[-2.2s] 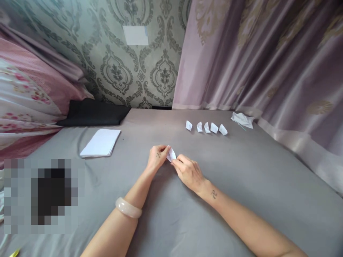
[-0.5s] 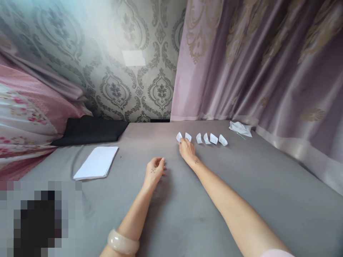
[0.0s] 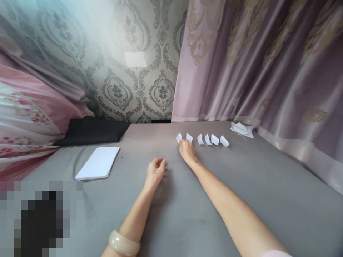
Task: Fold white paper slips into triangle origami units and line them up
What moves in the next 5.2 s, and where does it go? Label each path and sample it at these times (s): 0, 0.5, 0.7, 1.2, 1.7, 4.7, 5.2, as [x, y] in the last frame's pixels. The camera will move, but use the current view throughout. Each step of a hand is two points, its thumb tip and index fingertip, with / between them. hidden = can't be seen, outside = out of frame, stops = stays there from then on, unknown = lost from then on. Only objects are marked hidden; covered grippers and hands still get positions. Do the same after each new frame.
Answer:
white paper slip: [98, 163] [98, 163] [98, 163] [98, 163] [98, 163] hidden [107, 158]
left hand: [165, 160]/[165, 160] [165, 160]/[166, 161] [165, 160]/[166, 160] [165, 160]/[165, 162] [161, 167]/[157, 167] unknown
right hand: [182, 143]/[179, 144] [181, 143]/[180, 143] [182, 144]/[181, 143] [183, 162]/[182, 157] [182, 194]/[177, 191] stops

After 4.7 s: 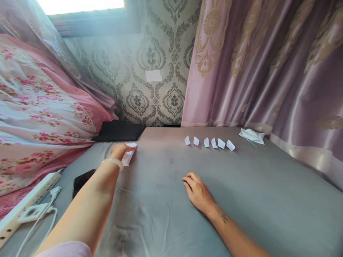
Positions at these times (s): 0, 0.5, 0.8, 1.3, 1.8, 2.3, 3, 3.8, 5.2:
white paper slip: hidden [128, 153] [129, 152] [135, 134] [191, 167] [190, 175] [194, 176] [192, 174] [190, 173]
right hand: [187, 183]/[181, 181] [187, 183]/[181, 181] [187, 183]/[181, 182] [187, 184]/[182, 182] [209, 169]/[202, 166] [200, 175]/[201, 166] [203, 175]/[201, 175] [204, 182]/[199, 184] [199, 175]/[204, 182]

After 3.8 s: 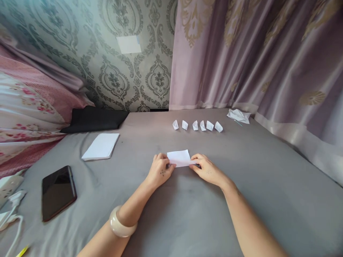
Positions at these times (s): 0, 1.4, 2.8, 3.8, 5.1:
white paper slip: [180, 158] [179, 158] [182, 157] [179, 157] [181, 165]
left hand: [174, 165]/[172, 169] [172, 161]/[169, 168] [174, 164]/[177, 163] stops
right hand: [192, 166]/[187, 167] [188, 159]/[192, 165] [176, 174]/[175, 162] [189, 163]/[186, 165] [187, 165]/[190, 168]

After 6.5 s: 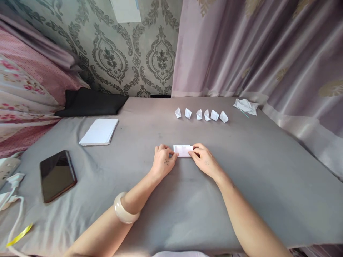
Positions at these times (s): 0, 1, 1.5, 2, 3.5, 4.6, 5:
left hand: [176, 154]/[176, 157] [175, 149]/[173, 157] [174, 148]/[173, 157] [175, 149]/[173, 157] [172, 153]/[177, 149] [177, 157]/[175, 153] [173, 153]/[176, 154]
right hand: [190, 151]/[192, 160] [188, 149]/[191, 156] [188, 149]/[191, 156] [188, 149]/[191, 155] [178, 153]/[183, 152] [186, 156]/[188, 143] [187, 152]/[181, 149]

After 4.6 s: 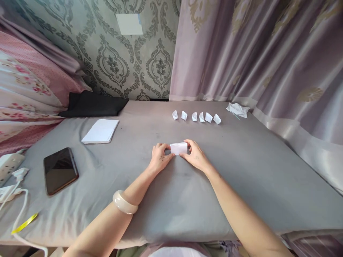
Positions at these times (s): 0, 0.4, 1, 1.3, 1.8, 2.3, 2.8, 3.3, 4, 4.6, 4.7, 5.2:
white paper slip: [179, 148] [177, 144] [173, 146] stops
left hand: [173, 154]/[172, 150] [170, 150]/[172, 151] [166, 156]/[172, 152] [168, 154]/[172, 153] [169, 151]/[171, 153] [169, 149]/[170, 152] [169, 150]/[169, 152] [169, 150]/[169, 152] [169, 150]/[176, 149] [169, 150]/[176, 149] [169, 150]/[175, 149] [165, 145]/[165, 142]
right hand: [181, 153]/[184, 141] [182, 149]/[177, 146] [183, 153]/[175, 152] [180, 154]/[177, 151] [181, 149]/[178, 152] [180, 148]/[180, 152] [180, 148]/[181, 151] [180, 148]/[181, 152] [180, 149]/[182, 151] [174, 156]/[170, 153] [170, 159]/[169, 153] [172, 158]/[174, 151]

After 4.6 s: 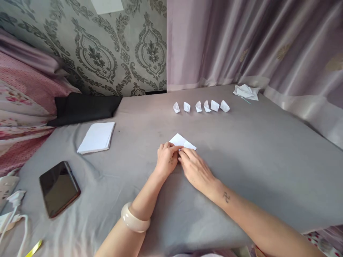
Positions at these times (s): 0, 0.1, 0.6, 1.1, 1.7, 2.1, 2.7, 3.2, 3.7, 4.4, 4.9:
left hand: [176, 151]/[183, 148] [176, 150]/[182, 148] [170, 146]/[170, 141] [171, 154]/[175, 150] [177, 158]/[182, 157] [181, 153]/[182, 155] [181, 149]/[180, 153] [180, 149]/[176, 151] [178, 147]/[175, 151] [177, 146]/[175, 150] [189, 167]/[188, 151]
right hand: [183, 158]/[177, 155] [179, 161]/[176, 155] [180, 161]/[181, 151] [181, 154]/[179, 145] [194, 156]/[182, 154] [200, 158]/[186, 159] [201, 159]/[186, 158] [200, 159]/[184, 158] [198, 159]/[184, 158] [197, 161]/[183, 161] [195, 162]/[181, 156]

